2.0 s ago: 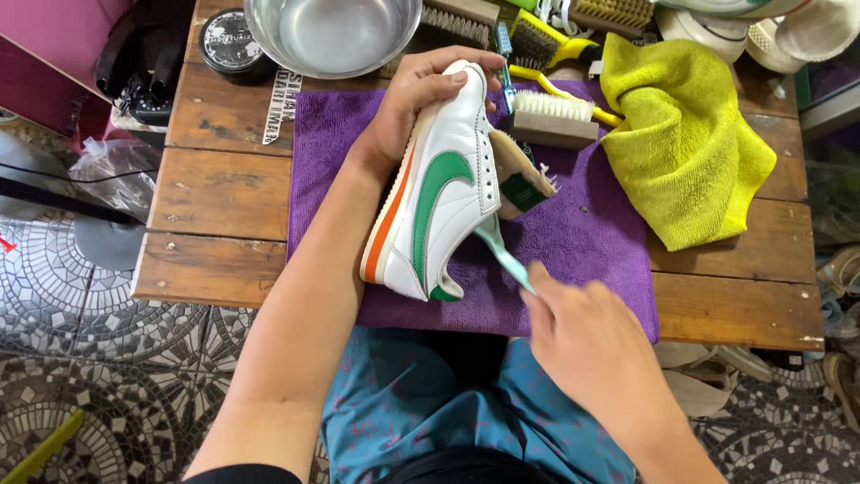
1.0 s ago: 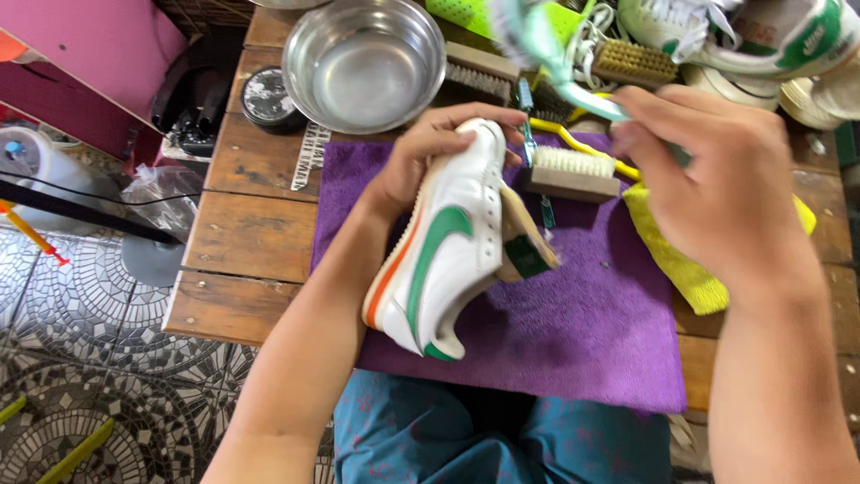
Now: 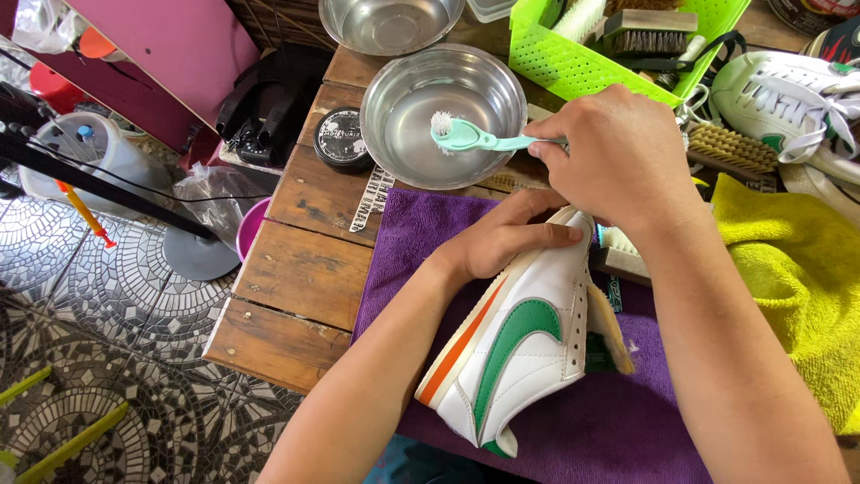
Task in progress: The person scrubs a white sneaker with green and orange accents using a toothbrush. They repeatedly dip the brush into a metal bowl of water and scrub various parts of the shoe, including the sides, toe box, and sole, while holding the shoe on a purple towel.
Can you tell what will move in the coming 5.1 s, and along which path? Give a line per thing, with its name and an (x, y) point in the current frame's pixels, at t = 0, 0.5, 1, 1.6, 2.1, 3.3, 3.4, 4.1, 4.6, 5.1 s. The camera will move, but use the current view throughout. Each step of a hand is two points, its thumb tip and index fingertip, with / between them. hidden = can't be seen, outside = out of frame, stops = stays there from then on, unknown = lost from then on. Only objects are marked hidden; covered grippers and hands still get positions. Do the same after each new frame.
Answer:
white sneaker with green and orange accents: (517, 333) (516, 335) (518, 336) (525, 342) (527, 346) (502, 311) (508, 308) (523, 314) stops
mint green long-handled brush: (513, 142) (512, 144) (557, 151) (581, 167) (488, 214) (712, 297) (705, 366) (741, 315) (642, 296) (629, 335)
left hand: (578, 236)/(607, 215) (579, 237)/(601, 217) (583, 239)/(613, 224) (587, 277)/(636, 231) (583, 277)/(598, 268) (548, 240)/(601, 188) (555, 235)/(605, 184) (575, 247)/(623, 197) (581, 251)/(628, 203) (583, 254)/(628, 205)
right hand: (542, 142)/(531, 132) (540, 144)/(529, 134) (597, 152)/(586, 135) (610, 161)/(623, 150) (509, 204)/(515, 208) (728, 296)/(748, 291) (715, 365)/(761, 357) (599, 320)/(608, 352) (636, 256)/(654, 296) (610, 299)/(633, 336)

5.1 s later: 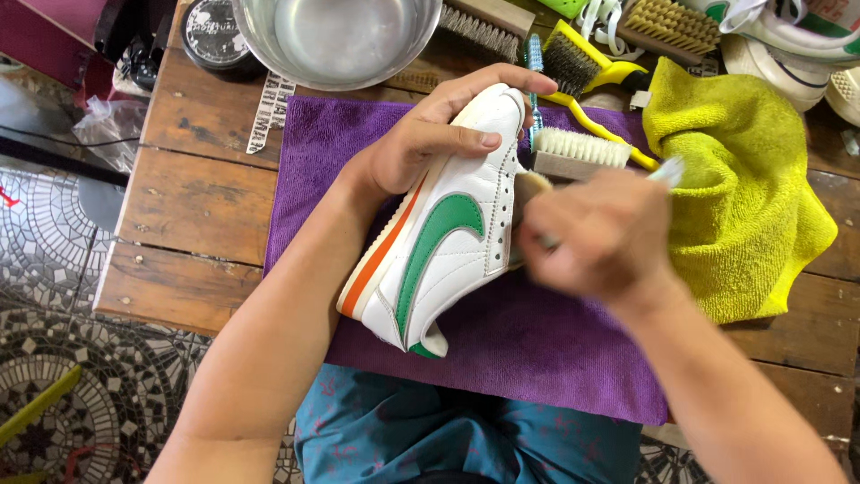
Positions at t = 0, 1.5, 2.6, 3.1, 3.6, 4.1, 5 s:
mint green long-handled brush: (551, 241) (629, 191) (545, 237) (569, 224) (562, 230) (645, 203) (573, 247)
right hand: (533, 204)/(555, 241) (519, 229)/(530, 247) (553, 201)/(563, 229) (595, 177)/(603, 207) (586, 186)/(598, 214) (522, 237)/(532, 252) (612, 250)/(591, 230)

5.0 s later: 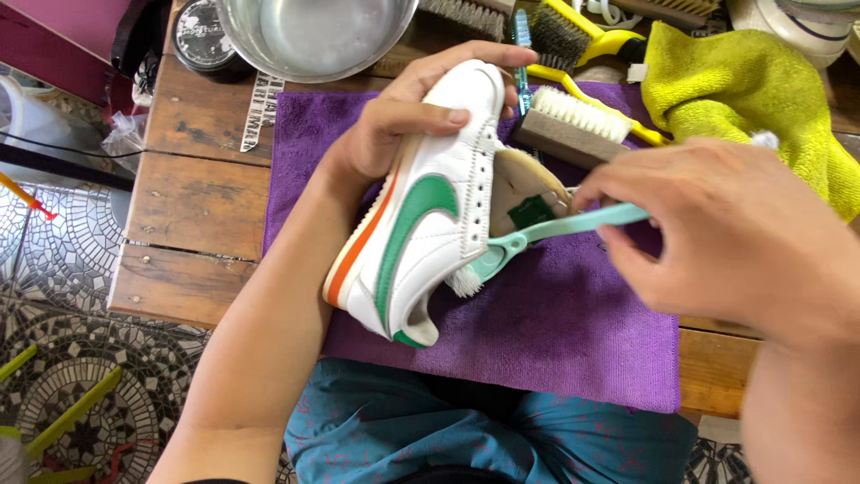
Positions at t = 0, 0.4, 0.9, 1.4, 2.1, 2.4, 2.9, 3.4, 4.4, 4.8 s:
mint green long-handled brush: (562, 226) (608, 195) (548, 211) (540, 226) (551, 214) (566, 215) (551, 226) (548, 224) (511, 260) (539, 227)
left hand: (462, 128)/(527, 59) (462, 127)/(528, 59) (460, 130)/(527, 62) (477, 133)/(543, 65) stops
right hand: (601, 227)/(581, 207) (612, 228)/(651, 181) (567, 212)/(571, 216) (550, 237)/(542, 237) (577, 209)/(580, 221) (598, 209)/(605, 214) (557, 225)/(571, 235) (557, 222)/(564, 238) (532, 253)/(545, 264) (547, 231)/(554, 238)

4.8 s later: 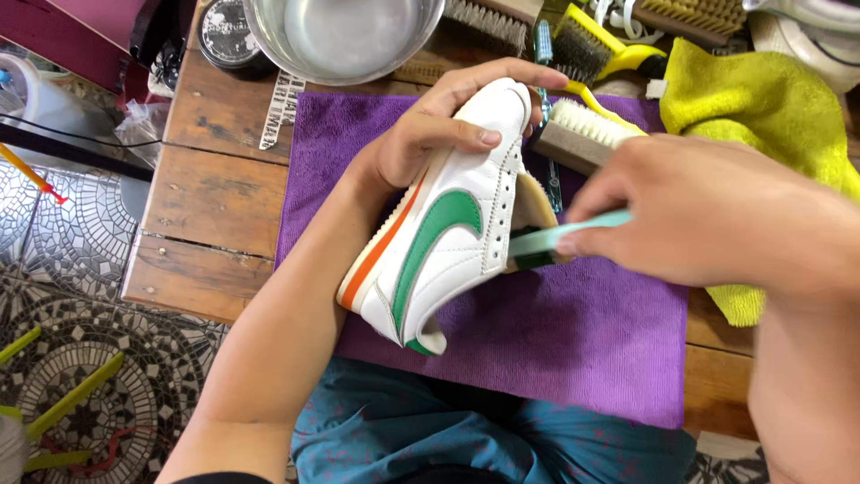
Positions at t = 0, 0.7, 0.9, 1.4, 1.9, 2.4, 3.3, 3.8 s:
white sneaker with green and orange accents: (443, 221) (445, 224) (445, 225) (443, 225) (443, 225) (425, 210) (433, 211) (435, 209)
mint green long-handled brush: (554, 238) (555, 239) (539, 251) (584, 228) (537, 247) (661, 241) (535, 256) (543, 253)
left hand: (494, 148)/(561, 83) (496, 150)/(561, 85) (493, 155)/(566, 91) (491, 154)/(561, 90) (490, 152)/(565, 90) (440, 128)/(542, 59) (454, 130)/(555, 66) (435, 107)/(528, 83)
right hand: (562, 243)/(567, 249) (558, 242)/(574, 250) (522, 270)/(549, 285) (615, 223)/(626, 229) (531, 262)/(563, 270) (708, 248)/(706, 213) (569, 260)/(575, 244) (580, 256)/(586, 253)

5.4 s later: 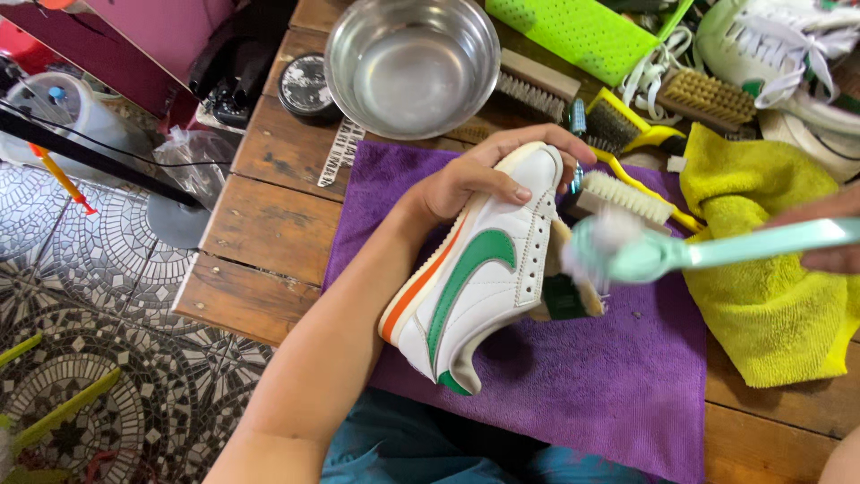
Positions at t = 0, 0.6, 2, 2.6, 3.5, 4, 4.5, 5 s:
white sneaker with green and orange accents: (477, 266) (492, 281) (489, 281) (502, 283) (502, 282) (486, 282) (475, 282) (507, 204)
mint green long-handled brush: (719, 251) (480, 80) (489, 98) (434, 157) (416, 168) (663, 176) (696, 407) (633, 387)
left hand: (521, 203)/(587, 161) (540, 211)/(576, 160) (537, 214)/(576, 170) (553, 207)/(578, 173) (536, 187)/(565, 169) (548, 210)/(563, 163) (534, 231)/(538, 207) (487, 228)/(572, 91)
right hand: (790, 237)/(751, 200) (518, 91)/(506, 69) (527, 108)/(523, 89) (466, 144)/(465, 135) (463, 157)/(456, 155) (720, 203)/(714, 165) (740, 435)/(731, 411) (674, 435)/(660, 393)

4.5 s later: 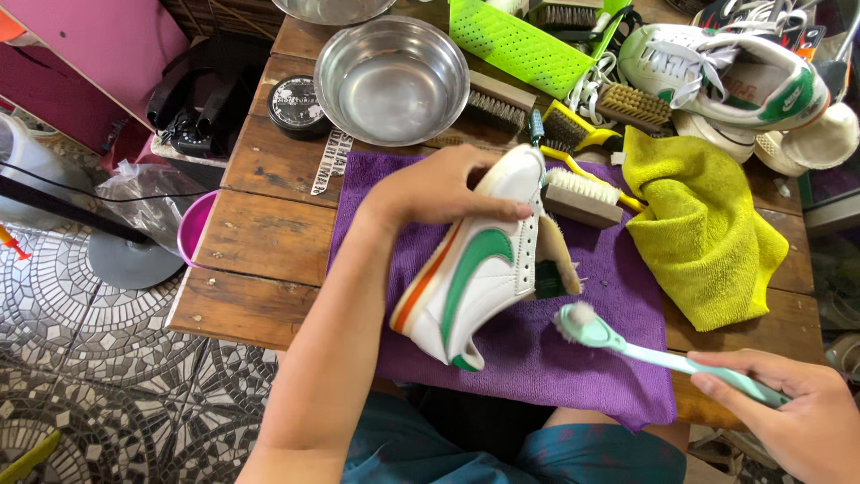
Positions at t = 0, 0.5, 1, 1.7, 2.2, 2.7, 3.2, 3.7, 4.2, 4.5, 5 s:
white sneaker with green and orange accents: (477, 263) (514, 180) (548, 196) (508, 180) (517, 184) (540, 188) (547, 187) (535, 186) (537, 184) (527, 188) (543, 189)
mint green long-handled brush: (665, 359) (619, 336) (540, 326) (533, 325) (527, 305) (548, 328) (550, 325) (526, 306) (551, 338) (540, 327) (546, 309)
left hand: (528, 210)/(523, 195) (505, 196)/(555, 91) (514, 205)/(509, 202) (446, 146)/(508, 132) (454, 161)/(498, 129) (478, 157)/(473, 200) (486, 163)/(467, 199) (446, 158)/(532, 156) (448, 156)/(531, 171) (447, 149)/(522, 149) (459, 147)/(524, 172)
right hand: (703, 375)/(693, 357) (657, 369)/(641, 336) (570, 365)/(554, 333) (571, 386)/(552, 344) (575, 371)/(549, 320) (589, 395)/(568, 337) (584, 382)/(563, 332) (569, 364)/(549, 322) (586, 383)/(564, 341) (590, 377)/(560, 336) (591, 368)/(559, 306)

